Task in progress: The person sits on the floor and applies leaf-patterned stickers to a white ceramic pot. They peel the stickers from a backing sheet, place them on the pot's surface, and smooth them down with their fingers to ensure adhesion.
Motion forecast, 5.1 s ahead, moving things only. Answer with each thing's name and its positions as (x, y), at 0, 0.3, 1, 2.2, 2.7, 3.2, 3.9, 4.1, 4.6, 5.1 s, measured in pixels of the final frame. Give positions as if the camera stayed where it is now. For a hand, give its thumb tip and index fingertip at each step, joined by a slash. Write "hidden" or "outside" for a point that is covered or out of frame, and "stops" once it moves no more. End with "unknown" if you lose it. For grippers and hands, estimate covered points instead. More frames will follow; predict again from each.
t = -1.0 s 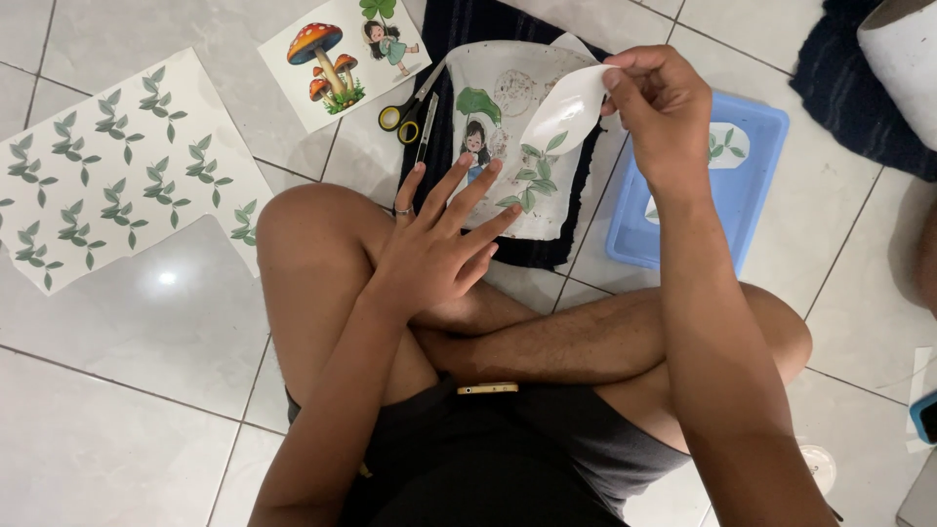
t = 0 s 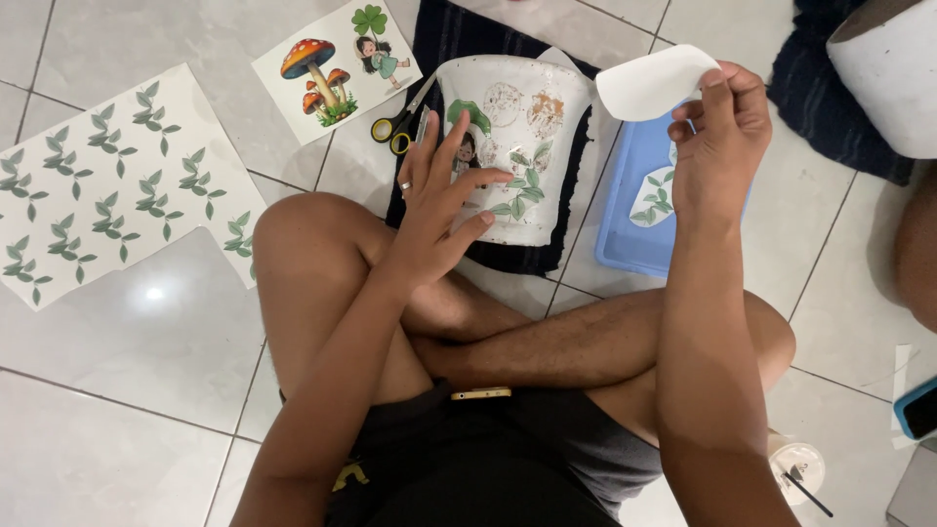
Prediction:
white ceramic pot with girl and leaf stickers: (512, 146) (508, 148) (501, 153) (506, 167) (505, 170) (502, 171) (496, 170) (496, 172) stops
white sticker backing paper piece: (654, 83) (646, 96) (661, 119) (620, 305) (620, 301) (619, 297) (630, 257) (626, 249) (623, 243) (610, 247)
left hand: (491, 209)/(511, 185) (492, 203)/(511, 162) (475, 222)/(507, 214) (502, 247)/(510, 221) (502, 247)/(510, 221) (502, 249)/(508, 220) (493, 249)/(502, 227) (492, 249)/(500, 229) (490, 248)/(496, 224) (498, 253)/(488, 228)
right hand: (710, 72)/(710, 76) (701, 95)/(697, 96) (719, 118)/(713, 117) (515, 267)/(523, 211) (520, 257)/(536, 200) (520, 251)/(536, 193) (520, 236)/(509, 177) (528, 223)/(523, 163) (525, 243)/(517, 178) (503, 255)/(490, 206)

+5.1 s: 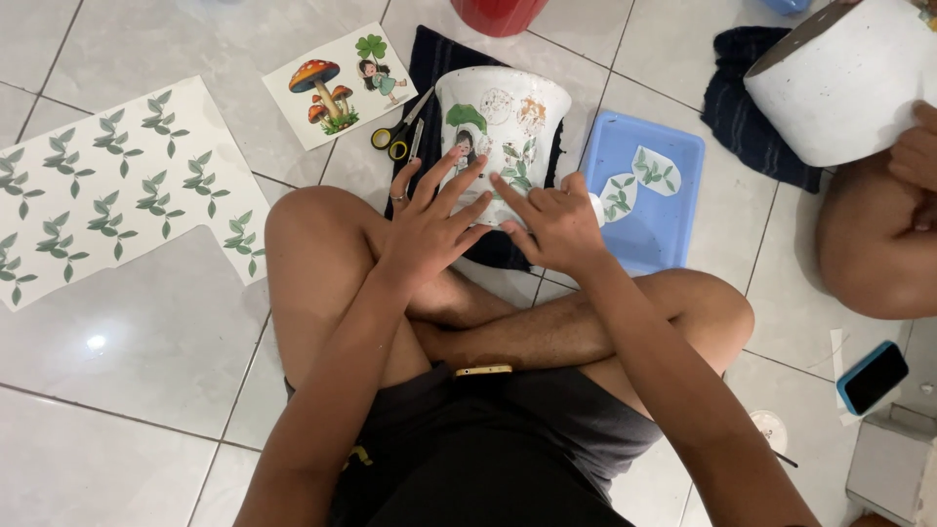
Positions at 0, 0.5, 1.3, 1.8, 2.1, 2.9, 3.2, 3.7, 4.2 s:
white ceramic pot with girl and leaf stickers: (499, 146) (500, 146) (504, 142) (538, 149) (565, 155) (563, 166) (567, 170) (555, 169) (538, 167)
white sticker backing paper piece: (596, 209) (602, 219) (610, 244) hidden hidden hidden hidden hidden hidden
left hand: (502, 216)/(494, 193) (505, 221)/(491, 196) (515, 205)/(488, 188) (542, 199)/(536, 152) (539, 52)/(564, 46) (563, 58)/(526, 103) (580, 71)/(567, 91) (561, 87)/(559, 87) (560, 212)/(588, 166)
right hand: (504, 222)/(492, 180) (511, 223)/(504, 183) (510, 257)/(518, 203) (699, 151)/(648, 161) (696, 141)/(647, 171) (754, 156)/(679, 166) (738, 155)/(666, 167) (598, 197)/(586, 230) (623, 184)/(588, 225)

